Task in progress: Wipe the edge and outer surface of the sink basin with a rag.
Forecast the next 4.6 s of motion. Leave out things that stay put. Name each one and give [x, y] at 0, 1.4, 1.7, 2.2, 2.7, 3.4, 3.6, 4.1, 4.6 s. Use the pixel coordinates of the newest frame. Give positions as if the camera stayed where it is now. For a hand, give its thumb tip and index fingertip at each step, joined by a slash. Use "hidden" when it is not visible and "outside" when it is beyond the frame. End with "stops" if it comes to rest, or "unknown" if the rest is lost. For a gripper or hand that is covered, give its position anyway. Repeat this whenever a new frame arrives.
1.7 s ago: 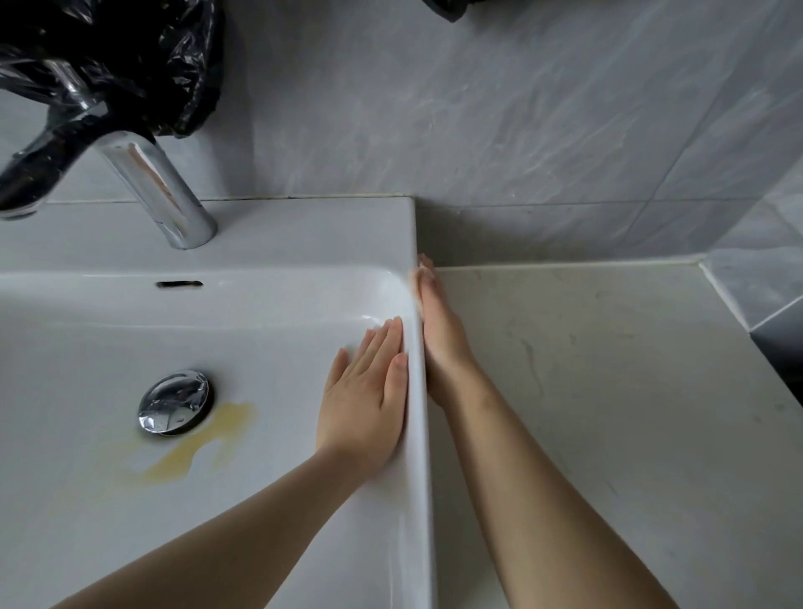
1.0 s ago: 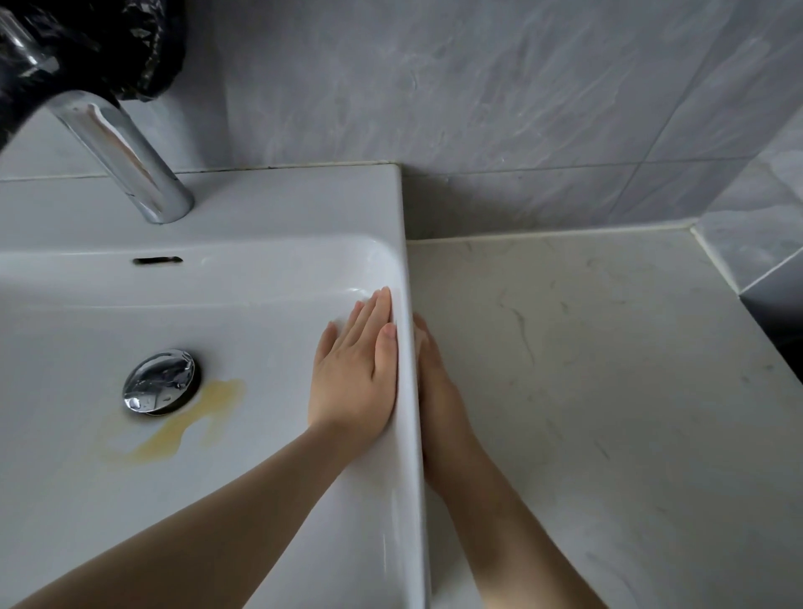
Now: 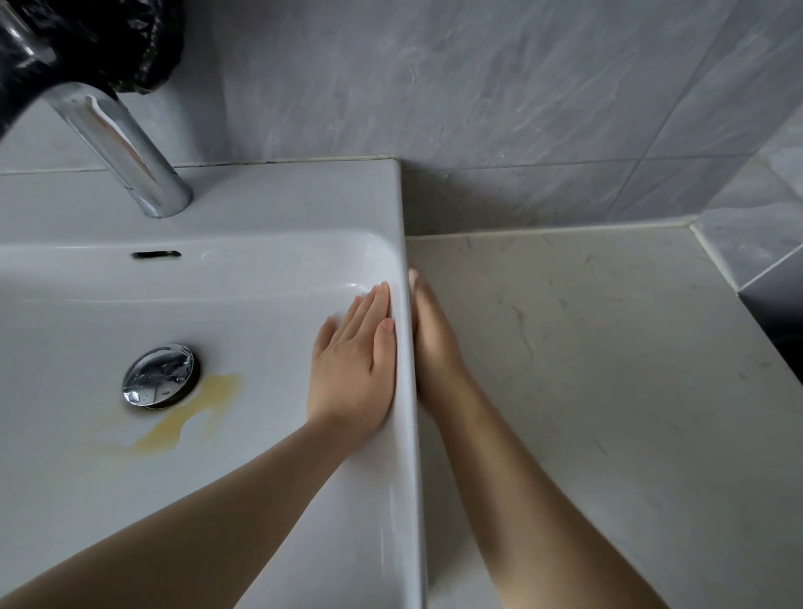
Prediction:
pink patterned rag: hidden [415, 306] [431, 418] [429, 440] [419, 470] outside outside outside [411, 502]
left hand: [380, 324]/[386, 279] [381, 366]/[388, 315] [380, 367]/[386, 315] [385, 364]/[386, 315] [384, 379]/[388, 335] [395, 461]/[394, 400] [396, 475]/[394, 410] [391, 548]/[391, 442] [362, 576]/[354, 575]
right hand: [398, 274]/[353, 284] [411, 306]/[372, 310] [407, 390]/[373, 360] [404, 422]/[385, 381] [391, 439]/[371, 425] [426, 473]/[361, 454] [428, 499]/[370, 470] [416, 500]/[366, 475] [399, 492]/[418, 420]

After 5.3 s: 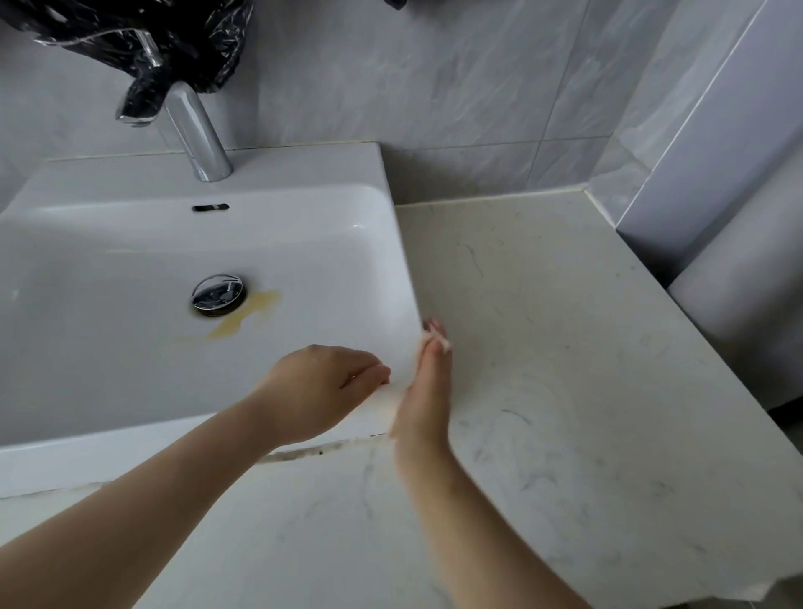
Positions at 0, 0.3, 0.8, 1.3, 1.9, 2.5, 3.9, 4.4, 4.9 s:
pink patterned rag: [430, 345] [357, 431] [373, 407] [423, 348] [388, 416] [321, 433] [378, 425] [385, 417] [340, 393]
left hand: [380, 361]/[379, 382] [332, 383]/[348, 387] [331, 382]/[351, 391] [333, 380]/[349, 394] [336, 382]/[352, 393] [295, 398]/[325, 403] [162, 424]/[194, 425] [155, 426]/[168, 436] [158, 424]/[172, 434]
right hand: [426, 328]/[413, 310] [397, 390]/[420, 369] [416, 351]/[449, 335] [428, 328]/[433, 309] [416, 361]/[390, 338] [389, 373]/[395, 359] [367, 382]/[394, 381] [370, 388]/[393, 387] [310, 363]/[360, 334]

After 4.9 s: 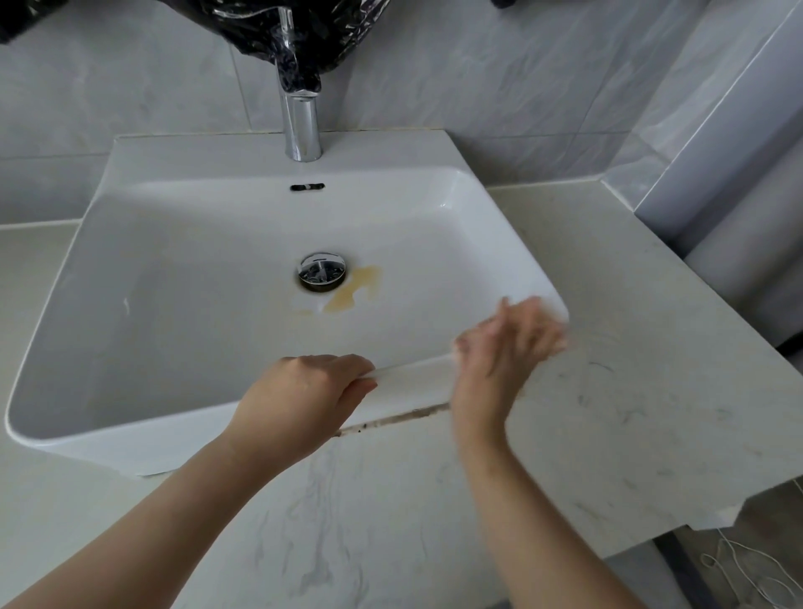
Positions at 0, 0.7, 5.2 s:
pink patterned rag: [508, 342] [412, 415] hidden
left hand: [366, 375]/[357, 389] [340, 389]/[320, 404] [111, 431]/[119, 436]
right hand: [495, 313]/[507, 293] [445, 316]/[451, 346] unknown

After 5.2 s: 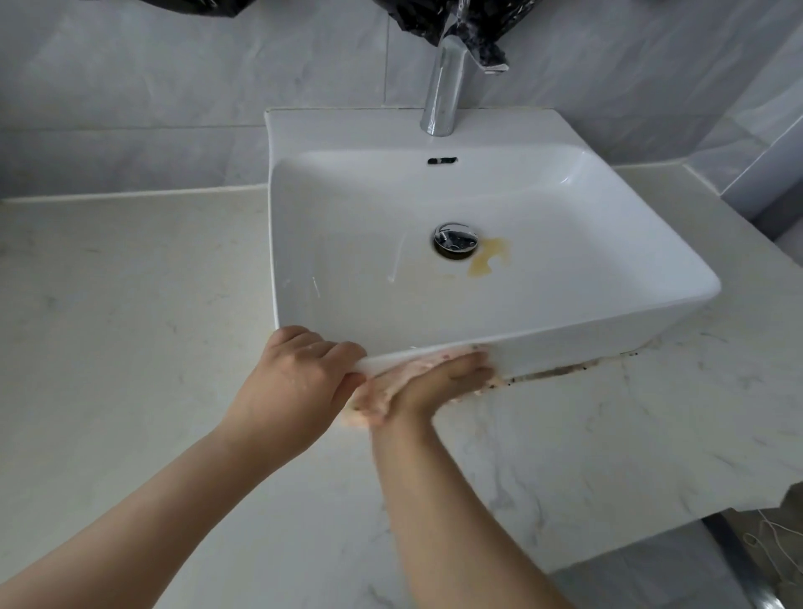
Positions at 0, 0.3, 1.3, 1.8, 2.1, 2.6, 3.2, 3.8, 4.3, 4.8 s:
pink patterned rag: hidden [504, 362] [487, 374] [433, 374] [358, 414] [406, 398] [345, 493] [366, 392] [337, 382] [328, 366]
left hand: [357, 364]/[347, 372] [353, 363]/[349, 369] [346, 359]/[327, 362] [335, 365]/[323, 360] [338, 373]/[325, 359] [340, 374]/[332, 343] [312, 426]/[334, 451] [338, 379]/[323, 386] [323, 378]/[339, 354] [301, 348]/[284, 321]

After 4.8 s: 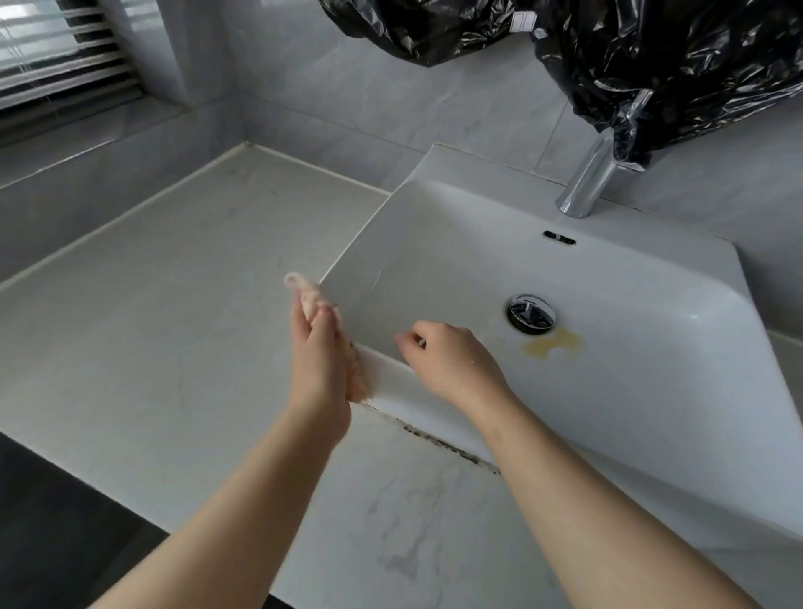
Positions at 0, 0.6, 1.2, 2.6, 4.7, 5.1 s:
pink patterned rag: [336, 339] [352, 253] [343, 270] [375, 228] [419, 178] [410, 183]
left hand: [323, 311]/[327, 287] [375, 236]/[384, 251] [360, 262]/[374, 268] [390, 211]/[400, 223] [430, 159]/[443, 170] unknown
right hand: [405, 335]/[418, 357] [378, 310]/[385, 289] [369, 321]/[384, 290] [394, 259]/[402, 239] [432, 189]/[449, 174] [425, 187]/[449, 178]

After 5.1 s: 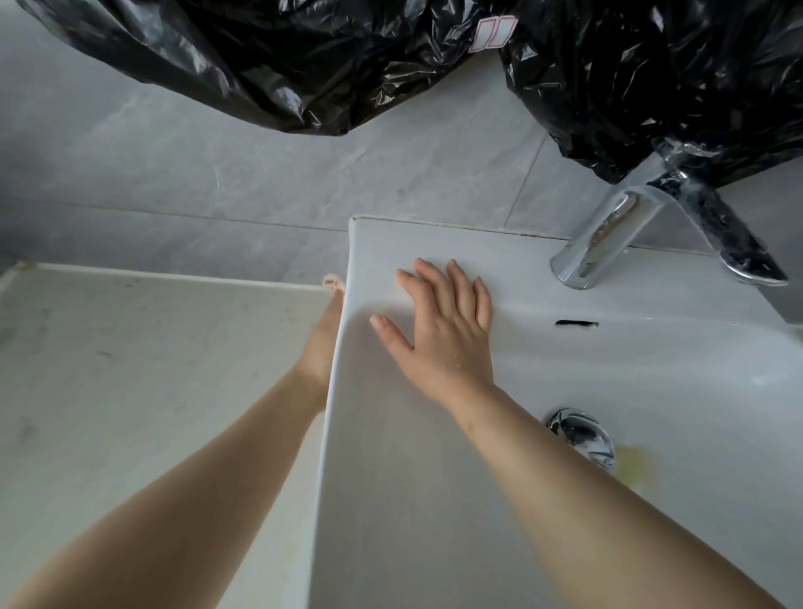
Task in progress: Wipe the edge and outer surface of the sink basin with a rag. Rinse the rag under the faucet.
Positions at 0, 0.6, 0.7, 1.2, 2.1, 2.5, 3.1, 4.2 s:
pink patterned rag: [347, 301] [332, 331] [328, 329] [248, 397] [291, 358] [495, 384] [592, 359] [626, 432]
chrome faucet lever: [688, 149] [688, 149] [688, 149] [688, 149] [688, 149] [688, 149] [724, 85] [725, 88]
right hand: [379, 313]/[399, 270] [373, 312]/[404, 266] [377, 313]/[406, 265] [383, 371]/[391, 340] [409, 393]/[399, 393] [671, 295]/[646, 295] [748, 76]/[727, 64] [625, 376]/[629, 384]

